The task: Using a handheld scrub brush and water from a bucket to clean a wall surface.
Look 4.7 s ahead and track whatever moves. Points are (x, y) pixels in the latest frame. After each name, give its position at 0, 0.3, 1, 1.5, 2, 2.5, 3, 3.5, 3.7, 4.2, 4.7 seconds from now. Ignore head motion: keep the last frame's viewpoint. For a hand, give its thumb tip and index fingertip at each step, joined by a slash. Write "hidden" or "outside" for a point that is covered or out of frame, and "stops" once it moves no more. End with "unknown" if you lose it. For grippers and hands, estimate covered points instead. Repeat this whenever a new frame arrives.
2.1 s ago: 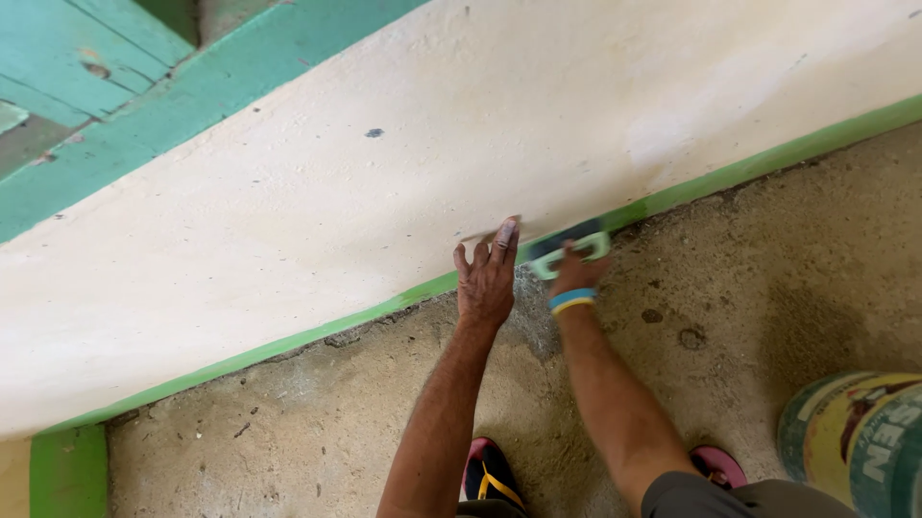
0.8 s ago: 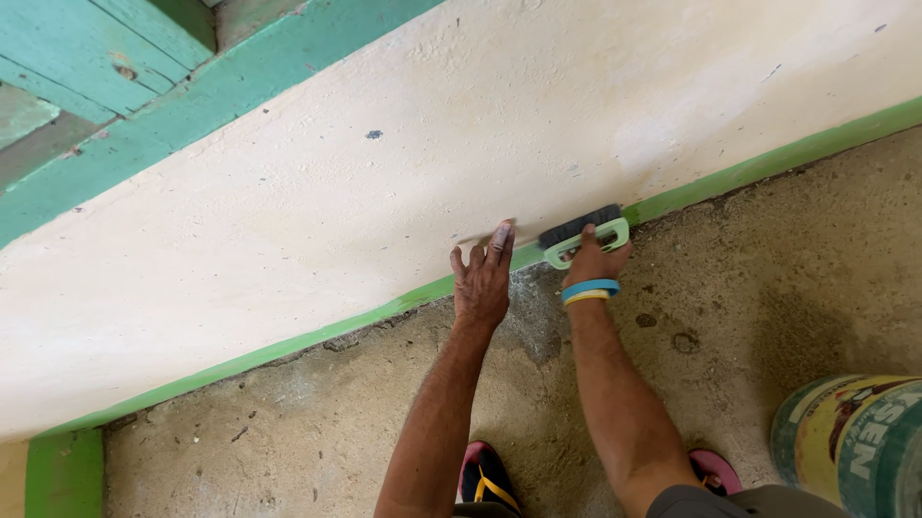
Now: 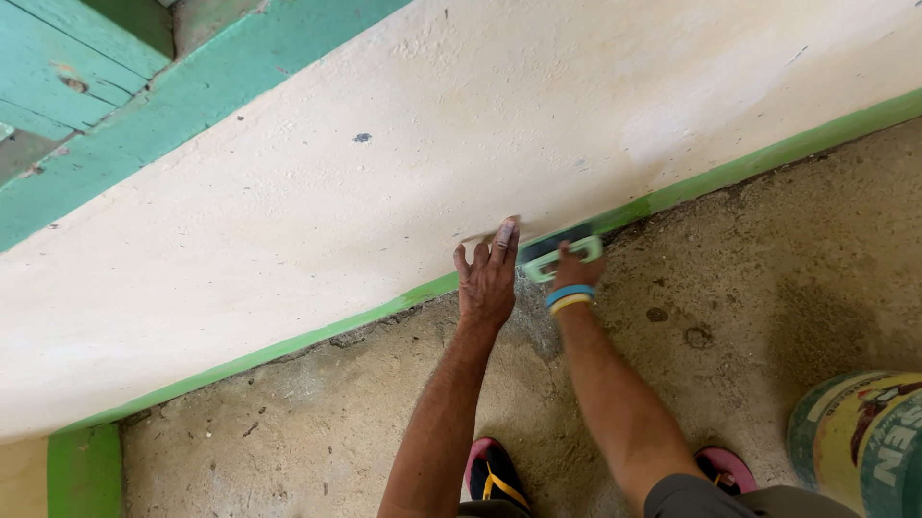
light green scrub brush: (559, 252) (580, 248) (545, 248) (566, 213) (579, 208) (566, 195) (553, 181) (492, 164) (572, 126) (464, 145) (545, 89)
left hand: (492, 276)/(510, 232) (493, 276)/(514, 229) (496, 270)/(511, 224) (489, 271)/(510, 225) (488, 270)/(506, 222) (486, 271)/(504, 222) (485, 245)/(490, 212) (488, 247)/(483, 208) (488, 247)/(486, 208) (486, 242)/(479, 216) (476, 252)/(482, 205)
right hand: (563, 245)/(595, 245) (578, 244)/(612, 248) (541, 242)/(573, 239) (568, 205)/(604, 205) (588, 189)/(620, 202) (576, 176)/(615, 189) (558, 174)/(609, 176) (491, 172)/(553, 129) (524, 147)/(588, 110) (461, 155)/(512, 100) (500, 121)/(563, 58)

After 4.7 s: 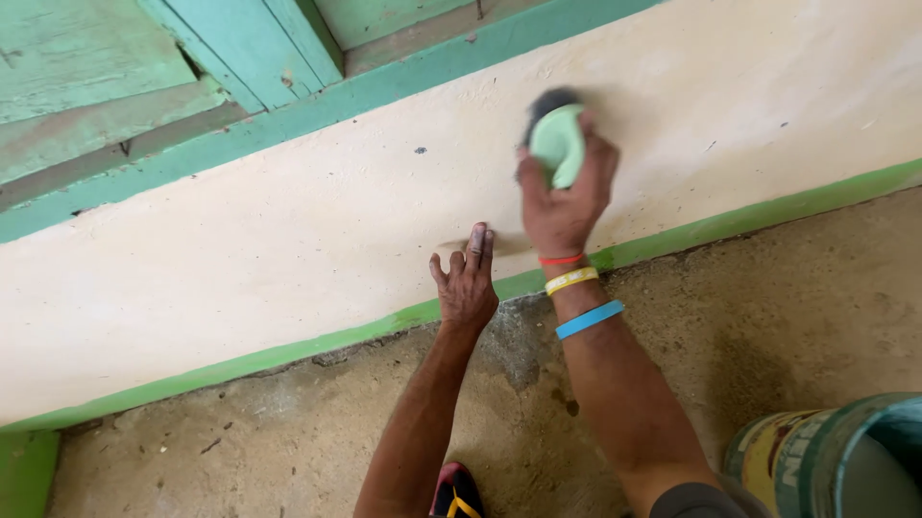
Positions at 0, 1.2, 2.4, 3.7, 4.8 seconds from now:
light green scrub brush: (556, 138) (561, 99) (521, 163) (501, 177) outside
left hand: (474, 278)/(484, 237) (492, 235)/(482, 177) (489, 232)/(481, 180) (504, 233)/(483, 189) (880, 343)/(899, 273)
right hand: (519, 158)/(572, 118) (505, 127)/(554, 67) (493, 178)/(542, 138) (480, 194)/(520, 149) outside

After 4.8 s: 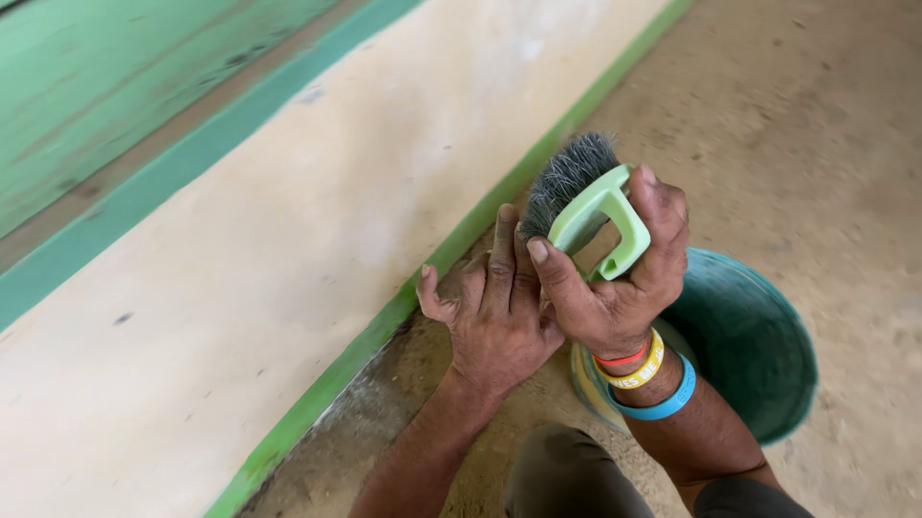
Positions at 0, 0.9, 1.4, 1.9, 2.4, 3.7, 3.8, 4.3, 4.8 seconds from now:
light green scrub brush: (586, 207) (834, 248) (681, 314) (627, 338) (606, 338) (754, 261) (778, 248) outside (853, 195)
left hand: (555, 275)/(530, 230) (747, 287)/(749, 250) (660, 333)/(669, 295) (659, 353)/(654, 309) (640, 346)/(638, 321) (732, 300)/(720, 235) (745, 288)/(737, 228) (876, 241)/(861, 175) (787, 230)/(774, 166)
right hand: (542, 241)/(640, 174) (774, 267)/(893, 236) (669, 309)/(677, 278) (635, 347)/(623, 318) (611, 350)/(601, 325) (731, 280)/(771, 235) (750, 271)/(805, 226) (856, 251)/outside (789, 237)/(902, 170)

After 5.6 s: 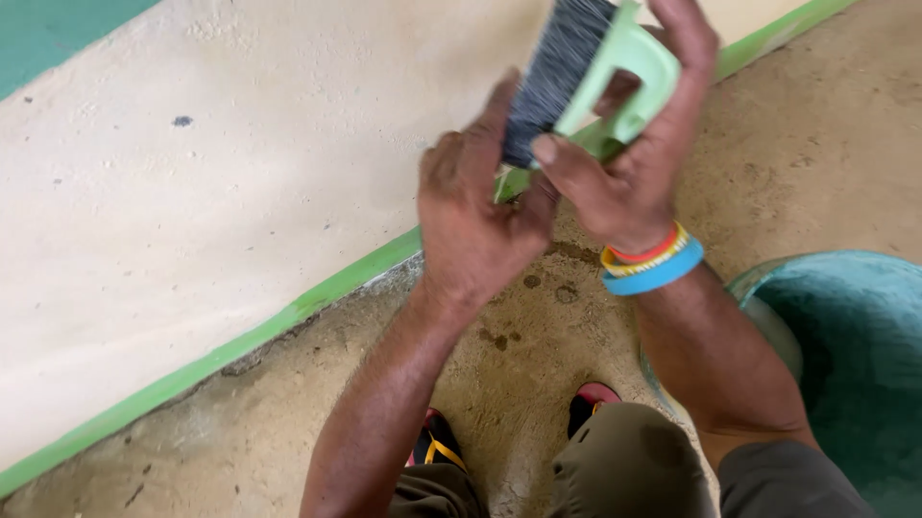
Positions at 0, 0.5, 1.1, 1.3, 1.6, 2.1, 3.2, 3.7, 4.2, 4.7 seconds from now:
light green scrub brush: (588, 83) (477, 35) outside outside (440, 2) outside outside (432, 47) (531, 9) (444, 81)
left hand: (526, 164)/(497, 87) (458, 111)/(392, 27) (369, 109)/(353, 41) (364, 115)/(347, 46) (355, 113)/(345, 44) (364, 113)/(345, 43) (369, 117)/(344, 41) (371, 124)/(346, 49) (374, 130)/(353, 51) (380, 128)/(354, 49)
right hand: (546, 141)/(671, 5) (445, 70)/outside (435, 8)/outside (438, 0)/outside (435, 3)/outside outside (439, 26)/outside (439, 74)/(474, 0) (479, 69)/(518, 15) (452, 95)/(486, 35)

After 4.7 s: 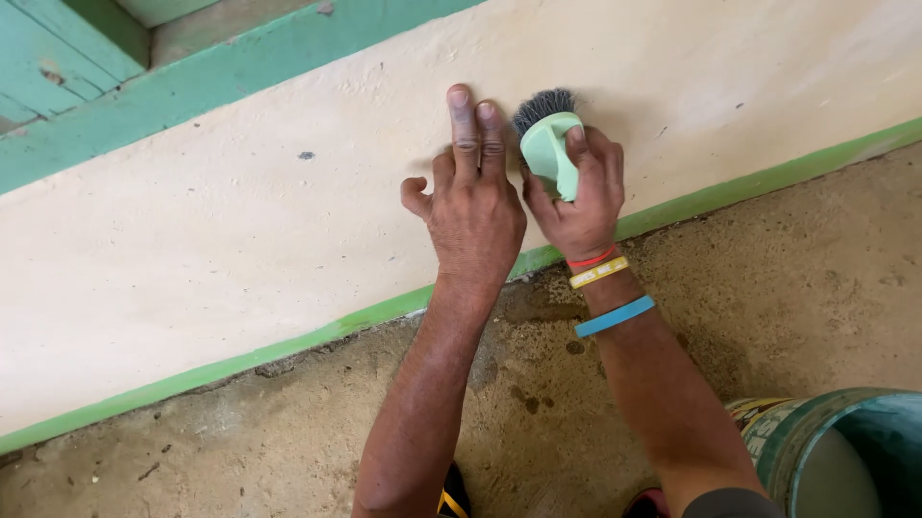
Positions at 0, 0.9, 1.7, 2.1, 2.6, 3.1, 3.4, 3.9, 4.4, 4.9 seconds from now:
light green scrub brush: (552, 144) (595, 147) (616, 141) (611, 141) (596, 147) (571, 156) (567, 167) (613, 149) (558, 181) (640, 152)
left hand: (481, 171)/(484, 103) (482, 172)/(490, 101) (493, 184)/(490, 106) (512, 184)/(495, 112) (502, 205)/(515, 143) (504, 205)/(509, 146) (504, 209)/(509, 150) (494, 213)/(513, 150) stops
right hand: (554, 156)/(605, 115) (575, 161)/(632, 128) (564, 166)/(614, 133) (572, 155)/(633, 124) (562, 167)/(611, 133) (557, 168)/(606, 135) (554, 176)/(601, 144) (566, 173)/(614, 143) (560, 192)/(608, 155) (593, 173)/(644, 147)

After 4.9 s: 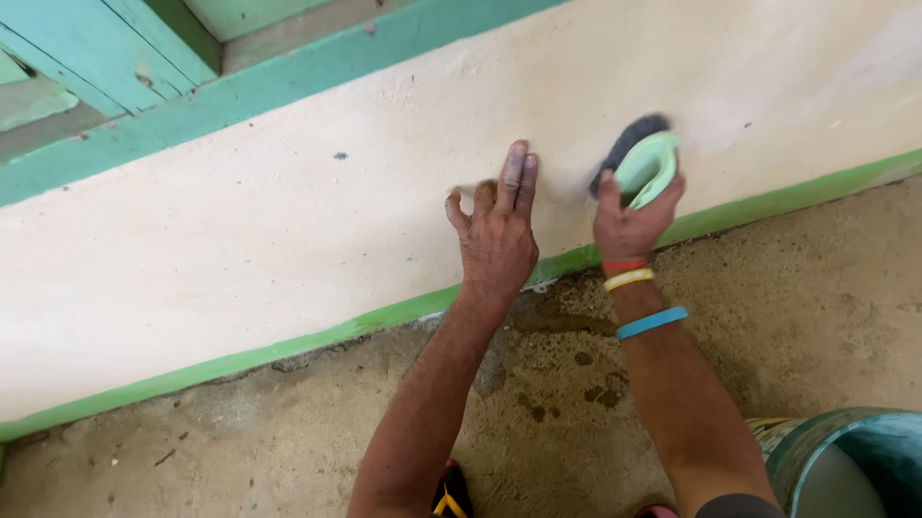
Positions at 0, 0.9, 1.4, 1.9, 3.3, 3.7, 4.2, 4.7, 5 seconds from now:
light green scrub brush: (640, 163) (613, 178) (564, 199) (638, 179) (594, 191) (592, 197) (583, 198) (583, 200) (581, 208)
left hand: (505, 220)/(521, 161) (507, 215)/(525, 162) (506, 216)/(521, 163) (505, 216)/(525, 161) (543, 204)/(531, 157) (551, 211)/(530, 163) (533, 214)/(520, 167) (497, 240)/(513, 179) (498, 247)/(509, 185)
right hand: (594, 181)/(644, 158) (572, 197)/(613, 172) (562, 208)/(605, 182) (594, 194)/(642, 176) (565, 202)/(618, 181) (561, 207)/(614, 188) (556, 215)/(605, 188) (550, 219)/(611, 185) (547, 226)/(610, 190)

